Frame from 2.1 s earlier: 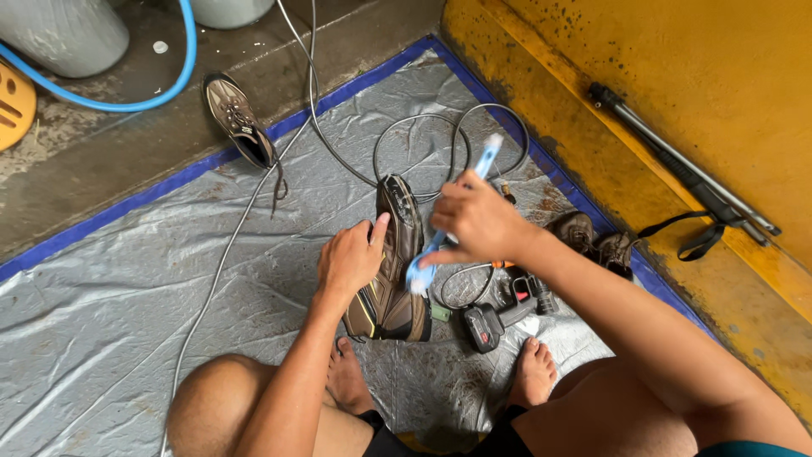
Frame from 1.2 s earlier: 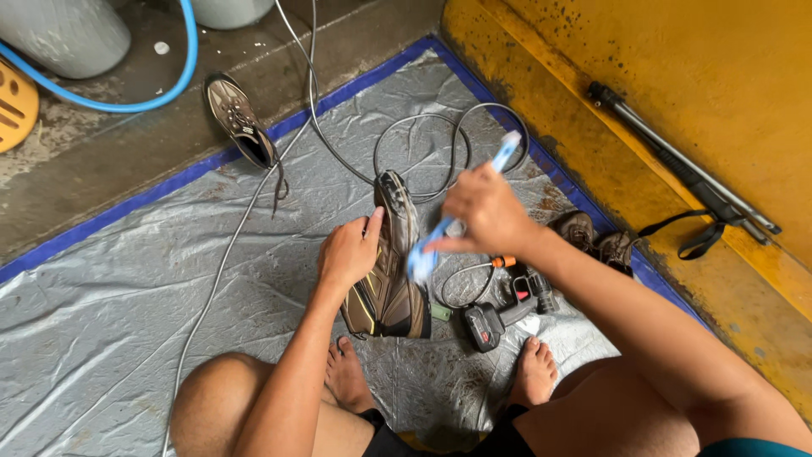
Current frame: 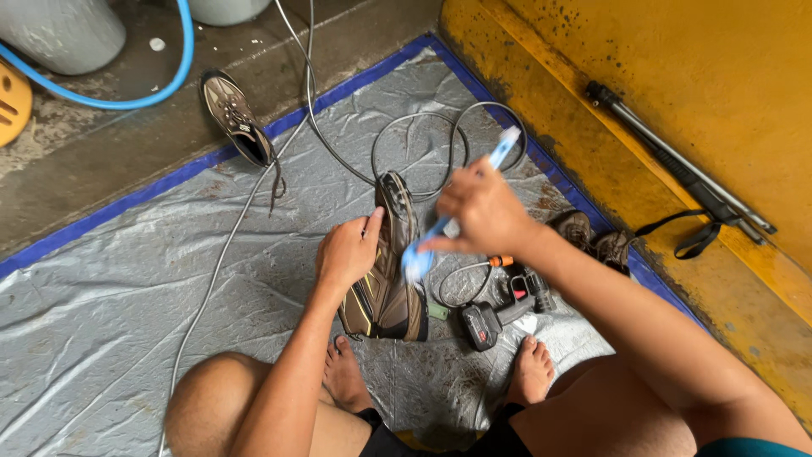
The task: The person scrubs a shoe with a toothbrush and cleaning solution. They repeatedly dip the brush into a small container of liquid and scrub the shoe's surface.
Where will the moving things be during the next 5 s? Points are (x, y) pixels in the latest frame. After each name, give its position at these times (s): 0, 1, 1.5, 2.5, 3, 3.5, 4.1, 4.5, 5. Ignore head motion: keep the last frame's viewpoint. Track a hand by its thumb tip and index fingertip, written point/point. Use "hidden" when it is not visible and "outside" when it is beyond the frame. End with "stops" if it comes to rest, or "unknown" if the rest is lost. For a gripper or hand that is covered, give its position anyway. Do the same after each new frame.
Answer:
brown hiking shoe: (392, 267) (391, 267) (395, 267) (393, 282) (396, 271) (392, 265) (392, 246) (388, 239) (386, 248)
blue scrubbing brush: (457, 207) (463, 203) (454, 211) (483, 179) (463, 201) (458, 205) (435, 232) (425, 218) (440, 230)
left hand: (379, 210)/(373, 246) (373, 209)/(374, 248) (375, 212)/(377, 249) (392, 228)/(378, 258) (378, 220)/(377, 250) (364, 218)/(375, 245) (378, 218)/(375, 234) (376, 206)/(351, 197) (363, 190)/(336, 177)
right hand: (416, 251)/(452, 222) (431, 237)/(457, 210) (423, 249)/(448, 221) (443, 193)/(478, 189) (428, 222)/(455, 203) (424, 229)/(453, 208) (401, 251)/(410, 235) (405, 238)/(407, 218) (397, 266)/(431, 239)

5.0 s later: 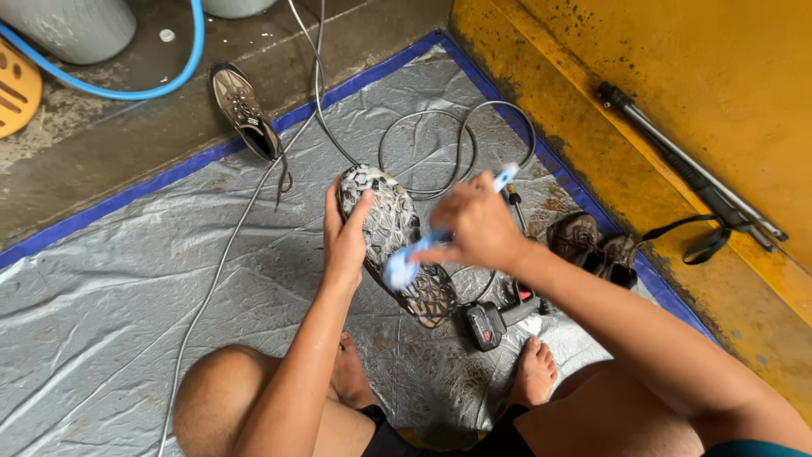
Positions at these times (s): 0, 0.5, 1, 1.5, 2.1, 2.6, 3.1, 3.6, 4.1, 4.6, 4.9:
brown hiking shoe: (395, 245) (394, 250) (407, 264) (414, 268) (375, 226) (397, 252) (417, 282) (397, 266) (400, 276) stops
blue scrubbing brush: (449, 228) (454, 202) (446, 226) (464, 195) (456, 216) (477, 236) (448, 232) (444, 293) (444, 298) (448, 302) (453, 297)
left hand: (373, 186)/(345, 172) (370, 189)/(349, 172) (389, 200)/(375, 189) (406, 205)/(392, 189) (315, 194)/(304, 188) (341, 262)/(324, 263) (426, 305)/(397, 286) (380, 270)/(383, 275) (384, 278)/(384, 285) (382, 283)/(382, 291) (380, 284)/(381, 292)
right hand: (405, 263)/(440, 237) (410, 229)/(454, 207) (404, 257)/(443, 233) (418, 219)/(465, 202) (425, 224)/(436, 226) (435, 248)/(444, 231) (428, 252)/(440, 215) (436, 294)/(418, 284) (434, 305)/(414, 288) (441, 304)/(419, 291) (448, 302)/(427, 290)

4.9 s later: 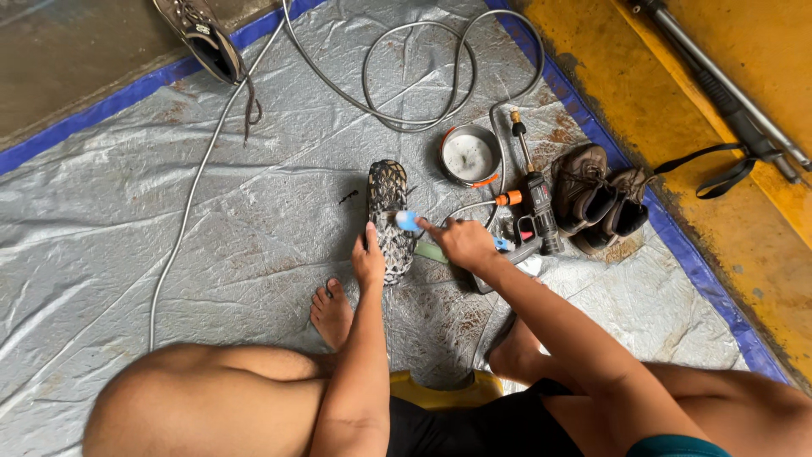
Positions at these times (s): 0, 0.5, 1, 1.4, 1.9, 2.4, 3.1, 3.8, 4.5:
brown hiking shoe: (388, 220) (390, 218) (389, 218) (391, 220) (388, 219) (388, 216) (395, 209) (391, 199) (384, 217)
blue scrubbing brush: (450, 234) (443, 240) (450, 225) (471, 213) (441, 203) (464, 202) (464, 188) (448, 207) (429, 231)
left hand: (370, 222)/(370, 231) (372, 222)/(372, 230) (375, 221)/(369, 230) (375, 222)/(372, 237) (373, 218)/(373, 234) (375, 213)/(373, 232) (397, 209)/(370, 223) (373, 196)/(371, 208) (359, 214)/(370, 230)
right hand: (445, 239)/(421, 227) (439, 246)/(412, 231) (442, 229)/(423, 212) (445, 212)/(443, 212) (404, 222)/(420, 214) (440, 194)/(449, 188) (453, 192)/(456, 195) (439, 210)/(428, 207) (424, 240)/(415, 241)

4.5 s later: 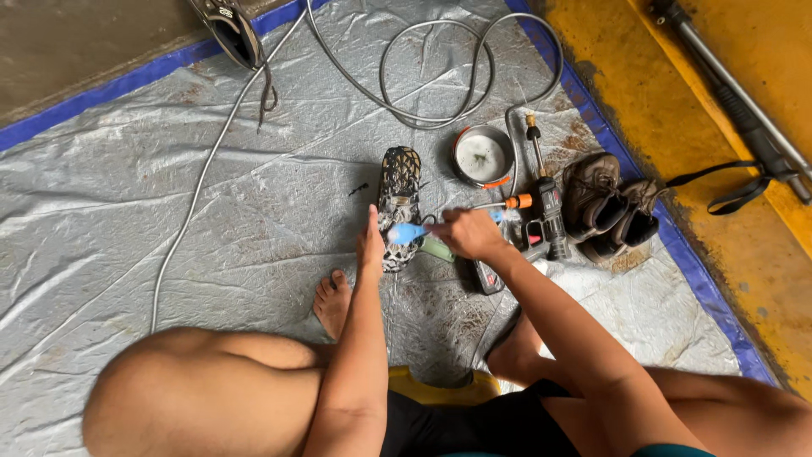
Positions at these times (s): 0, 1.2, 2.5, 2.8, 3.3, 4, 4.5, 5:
left hand: (376, 203)/(384, 221) (370, 223)/(373, 223) (371, 225)/(372, 220) (372, 224)/(371, 218) (377, 223)/(376, 211) (380, 216)/(379, 215) (379, 207)/(380, 219) (382, 208)/(381, 225)
right hand: (438, 234)/(429, 235) (428, 234)/(407, 228) (440, 234)/(408, 226) (444, 236)/(417, 229) (438, 240)/(411, 233) (444, 231)/(416, 224) (453, 236)/(445, 235) (454, 235)/(425, 229)

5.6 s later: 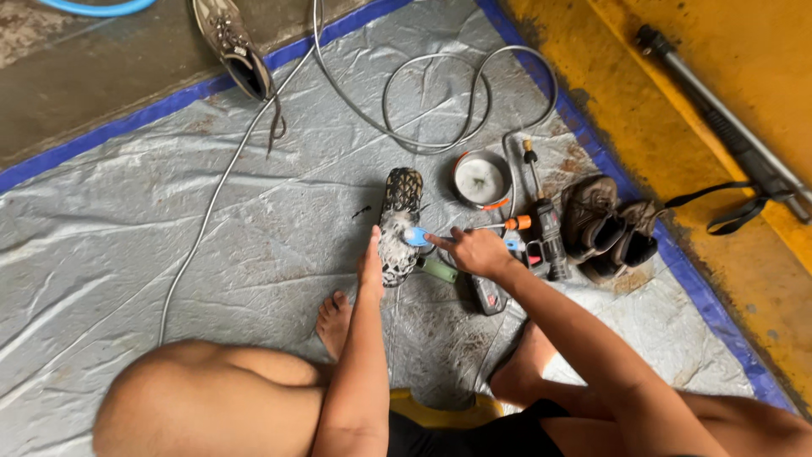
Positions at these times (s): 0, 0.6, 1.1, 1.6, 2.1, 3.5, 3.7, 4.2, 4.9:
brown hiking shoe: (400, 225) (398, 225) (398, 225) (396, 217) (402, 221) (402, 217) (402, 219) (406, 220) (416, 219)
blue scrubbing brush: (462, 241) (464, 251) (452, 268) (447, 252) (439, 248) (453, 226) (438, 241) (436, 222) (435, 213)
left hand: (378, 226)/(380, 240) (375, 224)/(377, 242) (374, 224)/(376, 246) (371, 230)/(385, 229) (382, 234)/(397, 240) (424, 267)/(373, 233) (424, 269)/(375, 237) (425, 272)/(382, 235) (425, 274)/(391, 236)
right hand: (457, 252)/(426, 238) (456, 262)/(428, 251) (448, 278)/(414, 267) (435, 256)/(412, 242) (431, 255)/(409, 247) (442, 232)/(427, 224) (430, 250)/(404, 240) (426, 228)/(407, 220) (424, 227)/(436, 232)

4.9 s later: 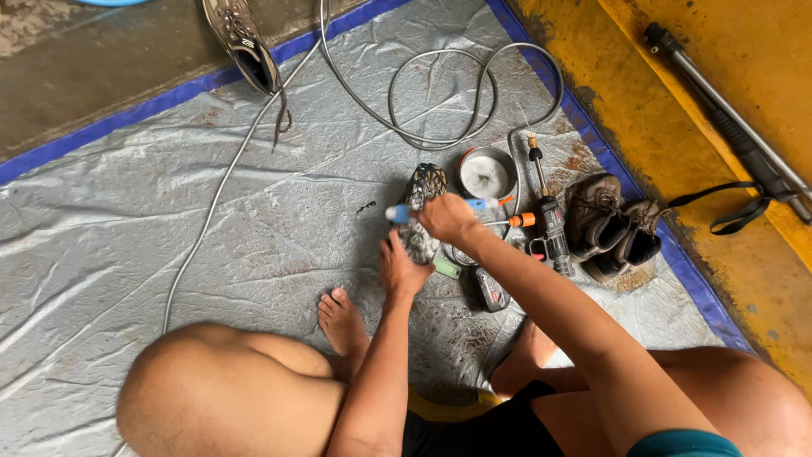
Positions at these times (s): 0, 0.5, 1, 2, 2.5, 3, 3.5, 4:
brown hiking shoe: (422, 213) (419, 212) (415, 211) (402, 206) (397, 203) (381, 199) (394, 201) (401, 202)
blue scrubbing brush: (441, 208) (453, 224) (458, 230) (469, 233) (445, 226) (441, 246) (439, 216) (454, 220)
left hand: (430, 268)/(398, 231) (432, 266)/(393, 229) (430, 266)/(389, 230) (423, 257)/(376, 229) (422, 251)/(373, 227) (407, 235)/(361, 227) (418, 249)/(372, 225) (425, 247)/(379, 224)
right hand: (431, 222)/(442, 227) (447, 233)/(422, 226) (456, 238)/(426, 232) (453, 232)/(441, 221) (437, 229)/(428, 213) (433, 249)/(423, 238) (431, 218)/(421, 203) (446, 221)/(422, 214)

